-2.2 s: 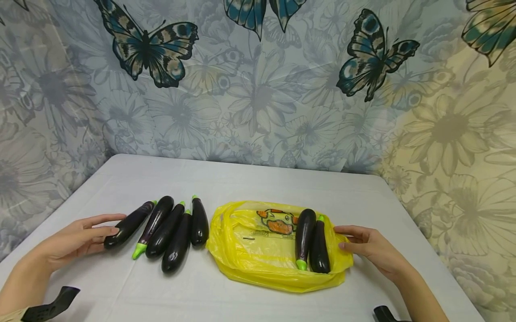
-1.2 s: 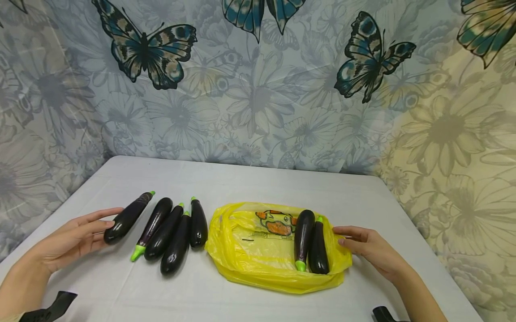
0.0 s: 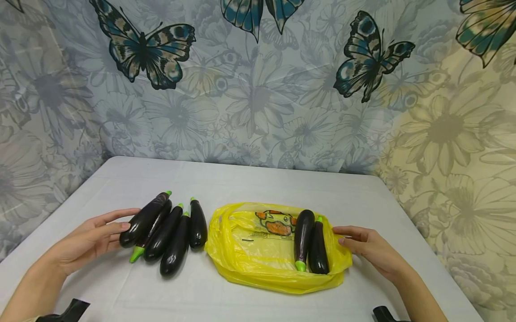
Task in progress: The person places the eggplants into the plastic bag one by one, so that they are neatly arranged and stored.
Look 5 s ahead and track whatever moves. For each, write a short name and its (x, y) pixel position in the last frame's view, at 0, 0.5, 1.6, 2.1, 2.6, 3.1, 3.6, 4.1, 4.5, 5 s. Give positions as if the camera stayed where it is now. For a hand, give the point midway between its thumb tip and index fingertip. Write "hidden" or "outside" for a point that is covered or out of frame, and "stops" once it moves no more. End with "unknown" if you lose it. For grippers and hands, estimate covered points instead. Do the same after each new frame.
dark purple eggplant: (143, 220) (153, 223) (162, 226) (166, 229) (169, 231) (173, 233) (191, 236) (223, 238) (253, 239) (278, 233)
left hand: (137, 219) (148, 221) (155, 224) (160, 227) (164, 228) (167, 228) (186, 233) (225, 234) (256, 235) (283, 232)

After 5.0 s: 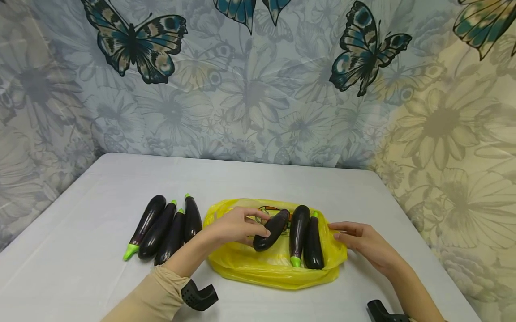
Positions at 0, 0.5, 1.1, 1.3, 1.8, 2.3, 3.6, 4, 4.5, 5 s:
dark purple eggplant: (272, 230) (279, 230) (281, 236) stops
left hand: (278, 228) (286, 228) (287, 234) (287, 234) (288, 235) (288, 235) (287, 234) (279, 232) (202, 214) (135, 205)

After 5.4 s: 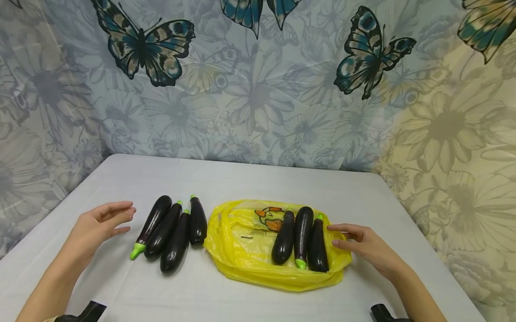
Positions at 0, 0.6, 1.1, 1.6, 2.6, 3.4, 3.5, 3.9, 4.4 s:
left hand: (139, 210) (145, 214) (150, 216) (153, 222) stops

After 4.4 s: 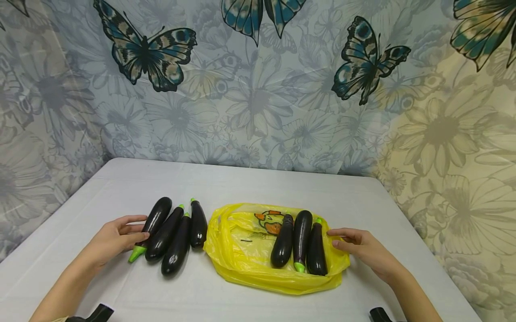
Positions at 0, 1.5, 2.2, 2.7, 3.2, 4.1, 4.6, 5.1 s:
dark purple eggplant with a long green stem: (152, 226) (151, 223) (154, 222) (154, 222) (155, 221) (157, 218) (161, 219) (164, 220)

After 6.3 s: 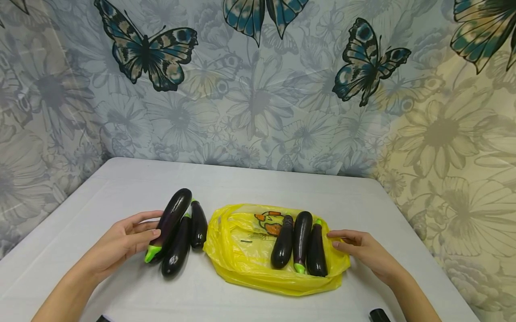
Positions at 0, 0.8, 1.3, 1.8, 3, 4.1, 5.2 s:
dark purple eggplant with a long green stem: (169, 224) (220, 224) (255, 232) (268, 233) (272, 234) stops
left hand: (167, 222) (219, 224) (258, 232) (273, 232) (277, 236) stops

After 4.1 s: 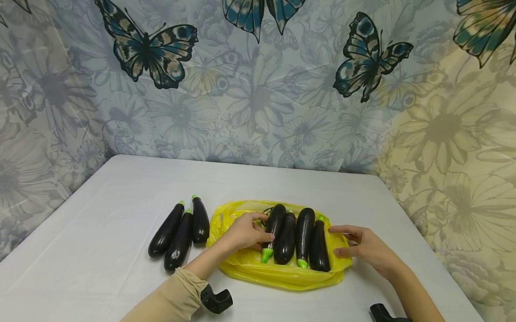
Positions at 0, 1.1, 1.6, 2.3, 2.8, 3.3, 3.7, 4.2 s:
left hand: (279, 229) (279, 229) (244, 222) (158, 214) (161, 218) (163, 221) (165, 222) (167, 223)

